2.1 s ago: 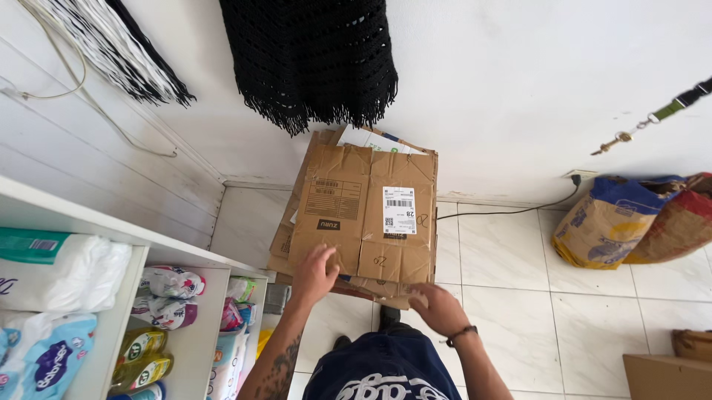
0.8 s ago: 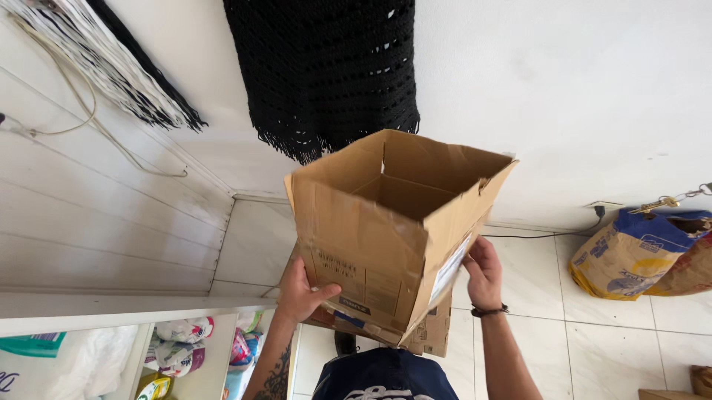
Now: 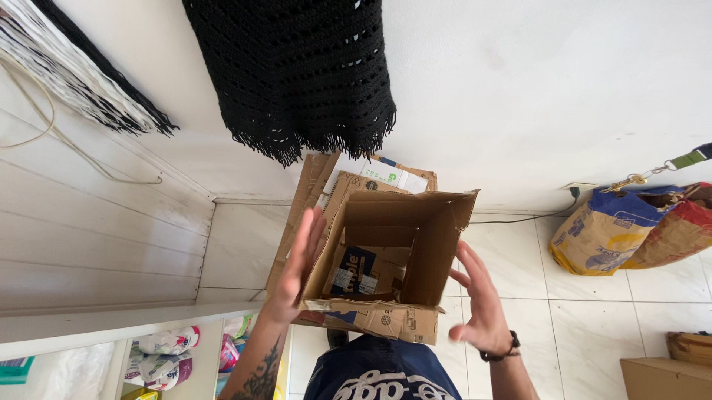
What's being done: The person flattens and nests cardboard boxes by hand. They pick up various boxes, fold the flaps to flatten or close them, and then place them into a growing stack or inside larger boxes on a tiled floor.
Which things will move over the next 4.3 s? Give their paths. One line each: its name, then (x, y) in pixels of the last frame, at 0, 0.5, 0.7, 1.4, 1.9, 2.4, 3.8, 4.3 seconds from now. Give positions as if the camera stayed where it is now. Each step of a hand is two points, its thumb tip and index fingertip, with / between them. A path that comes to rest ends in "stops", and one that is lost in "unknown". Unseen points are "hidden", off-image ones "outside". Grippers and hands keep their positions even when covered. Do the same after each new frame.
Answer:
brown ZURU cardboard box marked 20: (384, 256) (379, 263) (376, 261) (381, 241) (387, 246) (384, 248) (391, 266) (385, 266)
left hand: (287, 279)/(309, 212) (353, 217)/(357, 204) (348, 206)/(352, 196) (337, 187)/(357, 176) (363, 207)/(361, 181) (365, 215)/(364, 187) (377, 260)/(391, 253) (394, 271)/(395, 265)
right hand: (455, 338)/(461, 251) (415, 329)/(425, 326) (421, 338)/(421, 333) (420, 282)/(426, 254) (395, 251)/(416, 219) (391, 250)/(413, 208) (436, 245)/(443, 206) (429, 250)/(429, 205)

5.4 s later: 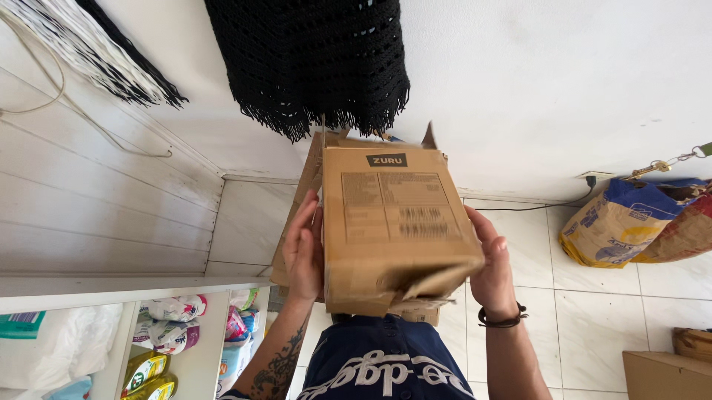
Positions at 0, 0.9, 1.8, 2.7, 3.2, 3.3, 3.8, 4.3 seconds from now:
brown ZURU cardboard box marked 20: (395, 224) (390, 227) (385, 228) (375, 232) (376, 227) (377, 224) (384, 229) (382, 230)
left hand: (301, 230)/(316, 201) (327, 244)/(328, 214) (333, 205)/(352, 183) (332, 202)/(338, 161) (328, 206)/(344, 161) (327, 208)/(344, 160) (372, 215)/(357, 170) (376, 208)/(360, 186)
right hand: (507, 235)/(467, 206) (421, 276)/(421, 252) (432, 266)/(444, 239) (409, 303)/(416, 292) (416, 281)/(424, 282) (418, 263)/(432, 262) (389, 229)/(416, 216) (393, 216)/(414, 192)

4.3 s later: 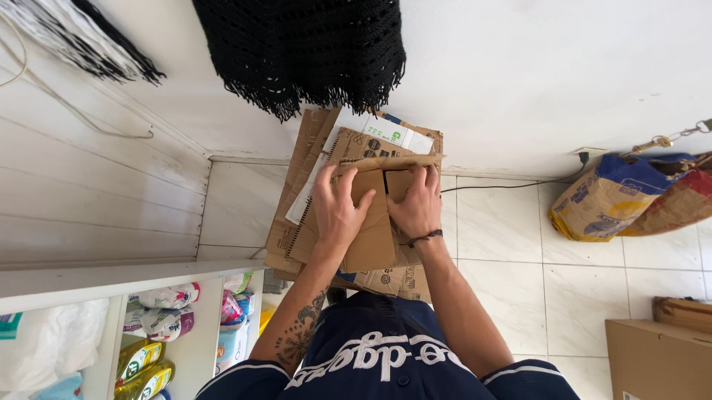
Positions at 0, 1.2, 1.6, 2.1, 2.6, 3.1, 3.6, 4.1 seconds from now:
brown ZURU cardboard box marked 20: (378, 213) (379, 225) (380, 225) (381, 226) (381, 221) (380, 229) (378, 223) (383, 227)
left hand: (371, 191)/(356, 168) (360, 195)/(374, 189) (352, 190)/(364, 186) (355, 188)/(361, 190) (368, 200)/(376, 198) (384, 238)/(388, 200) (385, 231)/(375, 213) (355, 215)/(329, 176)
right hand: (389, 198)/(410, 173) (407, 191)/(407, 176) (418, 191)/(414, 175) (426, 188)/(421, 175) (424, 181)/(426, 169) (419, 193)/(422, 182) (369, 211)/(395, 174) (391, 208)/(417, 182)

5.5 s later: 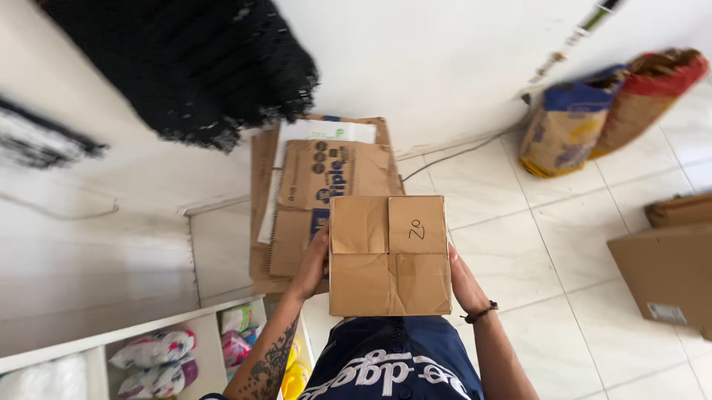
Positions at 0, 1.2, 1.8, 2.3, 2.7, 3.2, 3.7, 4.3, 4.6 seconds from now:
brown ZURU cardboard box marked 20: (389, 256) (685, 237) (582, 164) (483, 174) (441, 181) (432, 182) stops
left hand: (333, 226)/(339, 210) (600, 202)/(586, 190) (539, 158)/(524, 156) (455, 179)/(440, 183) (425, 190)/(410, 184) (416, 189)/(403, 188) (410, 187)/(397, 187) (477, 164)/(472, 164) (522, 158)/(515, 158)
right hand: (445, 245)/(433, 230) (700, 262)/(676, 242) (583, 185)/(574, 168) (491, 174)/(489, 168) (447, 181)/(448, 176) (438, 180)/(439, 176) (446, 177)/(447, 177) (473, 161)/(466, 159) (534, 153)/(521, 153)

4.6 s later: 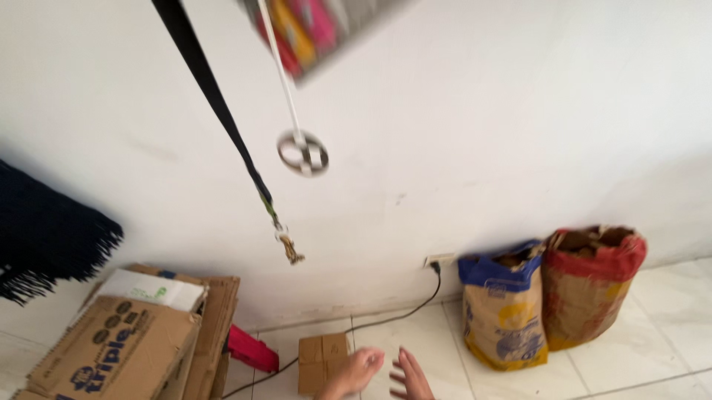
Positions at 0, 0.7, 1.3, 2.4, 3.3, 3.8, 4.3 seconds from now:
cardboard box with blue Triple logo: (111, 356) (111, 356) (111, 356) outside outside outside outside
left hand: (386, 356)/(387, 354) outside outside outside outside outside outside
right hand: (402, 351)/(400, 346) outside outside (163, 399)/outside (181, 393)/(185, 386) outside/(107, 373) outside

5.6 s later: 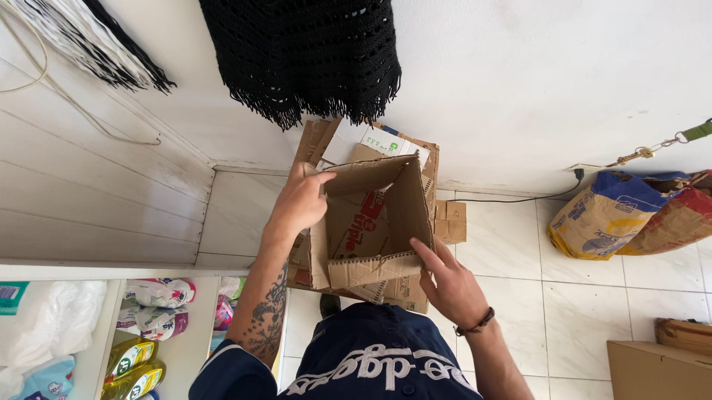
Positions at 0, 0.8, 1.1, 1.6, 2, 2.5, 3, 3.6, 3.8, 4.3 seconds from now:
cardboard box with blue Triple logo: (369, 222) (372, 216) (371, 220) (373, 224) (377, 211) (378, 214) (381, 218) (378, 222) (379, 224) (385, 199)
left hand: (320, 197)/(335, 178) (317, 184)/(325, 165) (322, 190)/(327, 157) (376, 217)/(347, 165) (383, 231)/(375, 185) (381, 179)/(394, 157) (381, 176)/(387, 175) (347, 188)/(347, 175) (316, 197)/(322, 192) (305, 203)/(323, 195)
right hand: (426, 273)/(411, 244) (398, 262)/(402, 250) (393, 248)/(406, 213) (370, 216)/(406, 179) (381, 207)/(404, 161) (401, 204)/(417, 161) (415, 202)/(425, 162) (401, 189)/(412, 172) (398, 203)/(424, 187) (466, 210)/(442, 199)

